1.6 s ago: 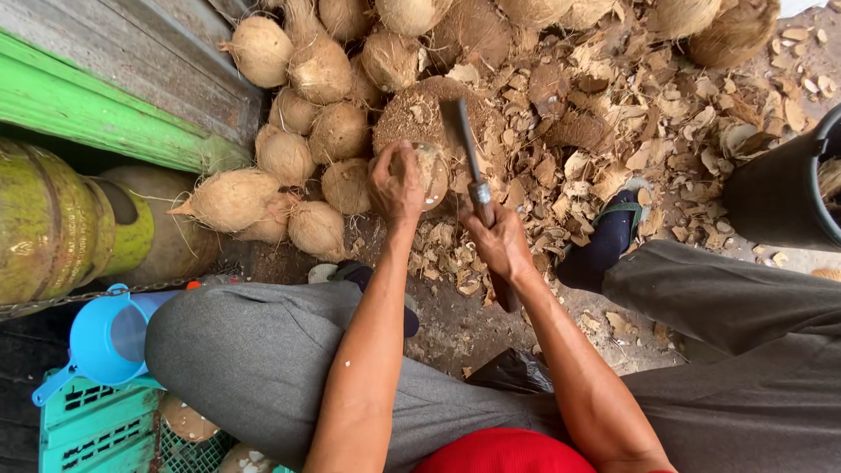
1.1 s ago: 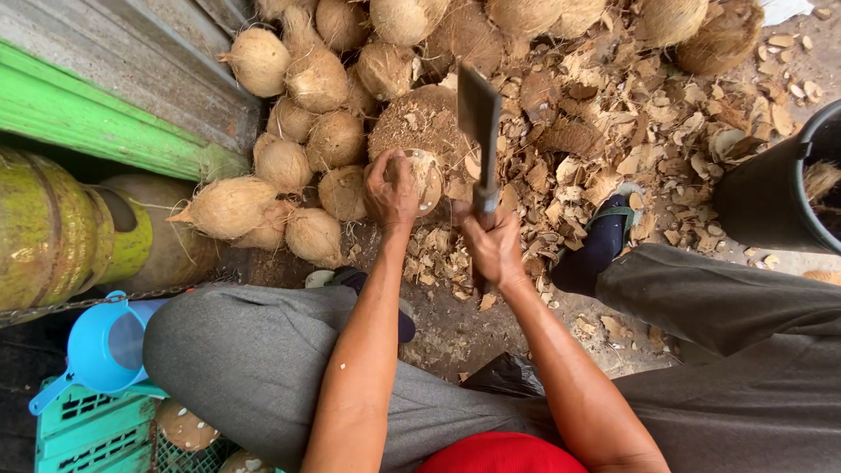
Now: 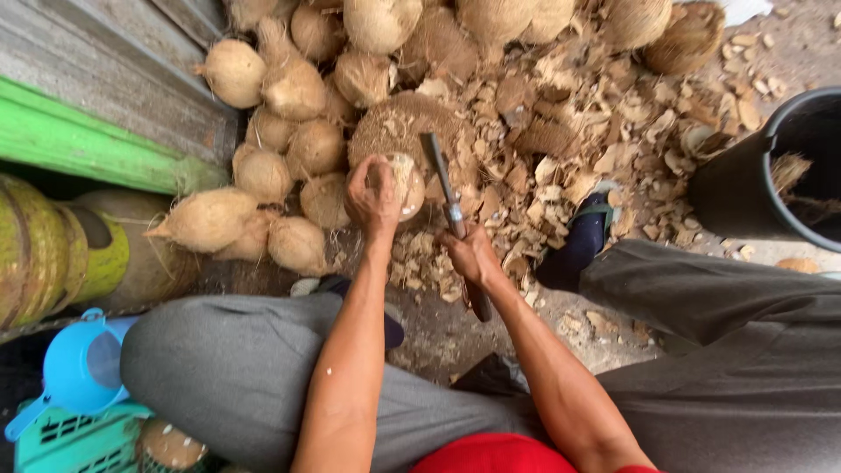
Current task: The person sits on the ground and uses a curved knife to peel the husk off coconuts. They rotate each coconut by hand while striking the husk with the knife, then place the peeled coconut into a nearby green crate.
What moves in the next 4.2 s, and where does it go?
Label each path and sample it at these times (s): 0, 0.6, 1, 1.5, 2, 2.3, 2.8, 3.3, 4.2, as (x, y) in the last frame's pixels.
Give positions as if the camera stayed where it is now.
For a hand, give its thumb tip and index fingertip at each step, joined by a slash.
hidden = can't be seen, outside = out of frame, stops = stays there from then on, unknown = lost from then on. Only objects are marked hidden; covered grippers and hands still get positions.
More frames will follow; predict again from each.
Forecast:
cleaver knife with wooden handle: (453, 214) (451, 208) (483, 197) (451, 203) (454, 197) (456, 206) (447, 206) (452, 203) (455, 209)
left hand: (380, 156)/(378, 154) (384, 162)/(369, 157) (363, 151)/(381, 164) (371, 145)/(384, 160) (370, 150)/(386, 167) (365, 153)/(380, 164) (373, 154)/(379, 164) (359, 154)/(374, 174) (375, 153)/(353, 155)
right hand: (442, 230)/(447, 242) (442, 231)/(454, 243) (468, 223)/(475, 237) (438, 223)/(450, 237) (440, 216)/(441, 228) (442, 225)/(449, 238) (439, 223)/(449, 238) (444, 237)/(449, 249) (440, 229)/(449, 245)

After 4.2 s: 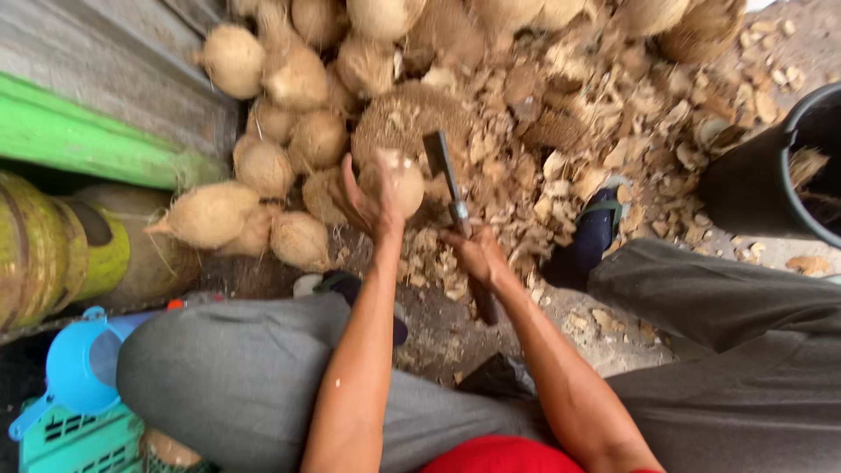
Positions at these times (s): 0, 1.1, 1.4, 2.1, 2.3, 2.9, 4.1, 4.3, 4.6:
cleaver knife with wooden handle: (459, 212) (471, 208) (498, 203) (471, 205) (463, 216) (457, 207) (476, 193) (478, 191) (484, 201)
peeled coconut with white spots: (392, 187) (408, 184) (410, 185) (408, 180) (409, 190) (405, 177) (396, 186) (410, 181) (414, 181)
left hand: (377, 153)/(355, 155) (393, 139)/(401, 161) (391, 143)/(398, 159) (391, 141)/(396, 169) (392, 137)/(400, 158) (390, 140)/(391, 159) (405, 156)/(376, 165) (410, 141)/(400, 155) (402, 134)/(408, 164)
right hand: (443, 232)/(452, 248) (457, 230)/(474, 246) (466, 215)/(475, 230) (451, 219)/(457, 237) (458, 231)/(454, 237) (450, 222)/(457, 231) (465, 220)/(470, 230) (460, 217)/(469, 227) (466, 226)/(482, 241)

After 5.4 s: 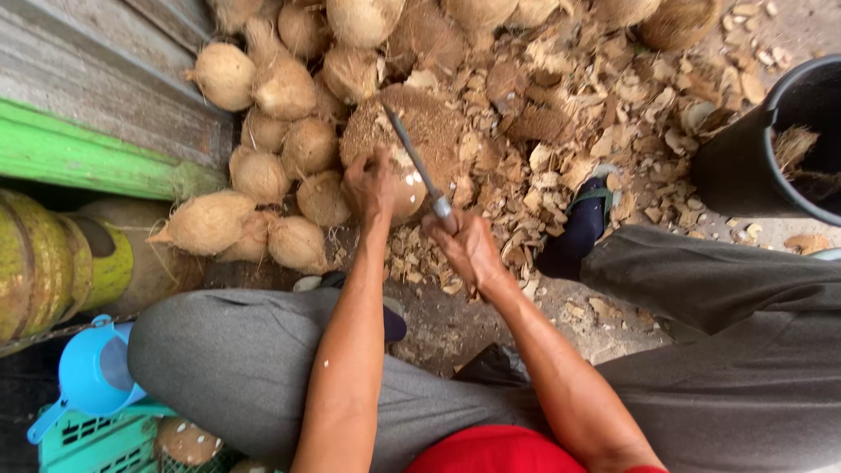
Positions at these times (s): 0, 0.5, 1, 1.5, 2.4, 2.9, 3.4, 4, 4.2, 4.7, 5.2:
cleaver knife with wooden handle: (442, 208) (452, 216) (453, 217) (449, 212) (451, 212) (444, 200) (445, 206) (438, 215) (453, 194) (455, 214) (435, 212)
peeled coconut with white spots: (394, 185) (393, 192) (395, 189) (380, 193) (384, 196) (380, 191) (377, 191) (379, 193) (380, 191) (381, 206) (379, 189)
left hand: (379, 154)/(386, 176) (377, 153)/(383, 174) (382, 149)/(378, 169) (380, 158)/(365, 166) (370, 162)/(362, 170) (356, 168)/(361, 179) (359, 164)/(345, 179) (360, 163)/(367, 165) stops
right hand: (432, 229)/(434, 242) (443, 236)/(454, 252) (442, 237)/(448, 247) (440, 235)/(452, 248) (436, 221)/(445, 237) (434, 222)/(443, 240) (433, 230)/(441, 241) (423, 236)/(433, 249) (432, 225)/(436, 242) (438, 223)/(440, 237) (426, 236)/(431, 248)

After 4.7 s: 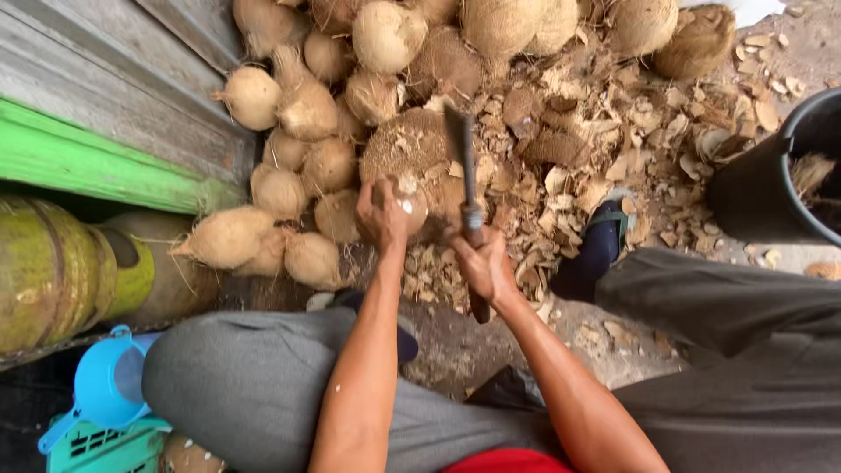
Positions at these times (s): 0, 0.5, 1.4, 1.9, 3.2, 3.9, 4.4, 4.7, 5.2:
cleaver knife with wooden handle: (472, 217) (451, 214) (447, 219) (465, 218) (457, 205) (453, 219) (463, 211) stops
peeled coconut with white spots: (397, 206) (396, 190) (390, 186) (393, 185) (396, 183) (400, 194) (401, 181) (398, 179) (400, 185)
left hand: (382, 165)/(384, 168) (379, 164)/(384, 165) (362, 160)/(377, 173) (384, 150)/(384, 167) (393, 173)/(368, 165) (391, 162)/(381, 158) (383, 155)/(379, 161) (380, 153)/(378, 162) (387, 160)/(376, 158)
right hand: (454, 225)/(455, 239) (441, 238)/(446, 250) (439, 235)/(439, 247) (457, 243)/(462, 249) (440, 237)/(448, 250) (452, 235)/(460, 245) (448, 224)/(461, 242) (455, 241)/(454, 247) (453, 236)/(467, 247)

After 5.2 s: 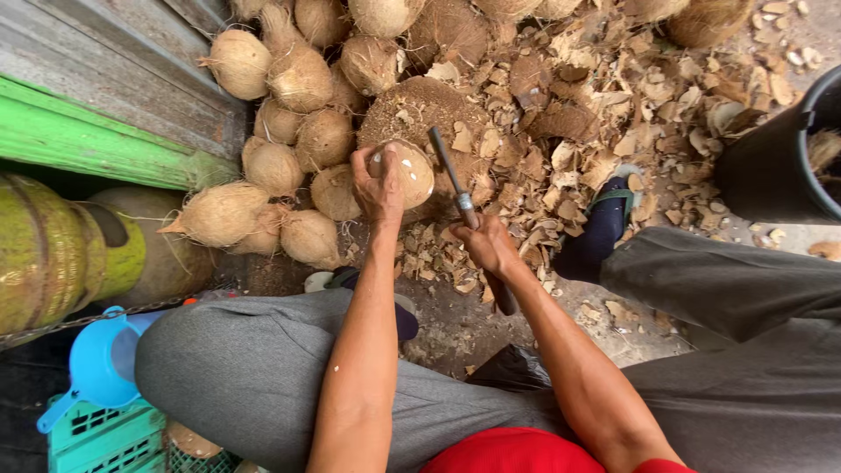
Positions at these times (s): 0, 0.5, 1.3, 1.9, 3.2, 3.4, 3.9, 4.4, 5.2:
cleaver knife with wooden handle: (464, 204) (454, 207) (465, 192) (457, 195) (569, 171) (514, 199) (469, 197) (464, 204) (458, 204)
peeled coconut with white spots: (401, 175) (401, 166) (399, 156) (377, 173) outside outside hidden hidden hidden
pale husked coconut: (385, 12) (385, 12) (385, 12) (385, 12) (385, 12) (385, 12) (385, 12) (385, 12) outside
left hand: (387, 146)/(375, 144) (391, 137)/(389, 142) (400, 139)/(371, 138) (326, 156)/(334, 135) (158, 451)/(155, 456) (50, 409)/(37, 407) (249, 96)/(225, 73) (318, 71)/(277, 30) (445, 8)/outside
right hand: (454, 228)/(469, 240) (449, 221)/(452, 235) (451, 226)/(458, 229) (445, 219)/(451, 223) (535, 190)/(536, 203) (486, 227)/(501, 251) (450, 219)/(457, 233) (437, 225)/(439, 233) (430, 217)/(434, 225)

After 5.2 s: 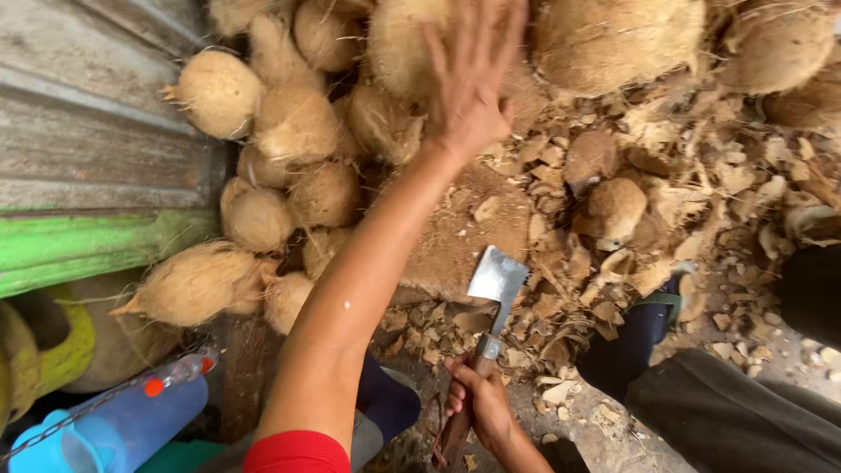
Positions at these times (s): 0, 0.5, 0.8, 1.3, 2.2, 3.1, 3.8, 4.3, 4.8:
cleaver knife with wooden handle: (488, 346) (497, 342) (506, 364) (519, 334) (529, 323) (543, 358) (563, 364) (538, 291) (510, 319)
pale husked coconut: (423, 46) (333, 42) (225, 134) (274, 223) stops
large brown husked coconut: (515, 95) (515, 95) (515, 95) (492, 80) (498, 52) (545, 111) (488, 150) (426, 171) (372, 220)
left hand: (514, 91)/(512, 0) (377, 42)/outside (320, 113)/(249, 26) (554, 93)/outside (547, 91)/(476, 18) (582, 181)/(574, 64) (531, 200)/(474, 89) (459, 224)/(425, 143) (404, 243)/(363, 193)
right hand: (450, 360)/(453, 366) (458, 365)/(455, 368) (459, 367)/(465, 376) (462, 352)/(465, 357) (467, 346)/(472, 354) (473, 355)/(475, 362) (484, 347)/(483, 355) (497, 271)/(492, 285) (639, 152)/(711, 129)

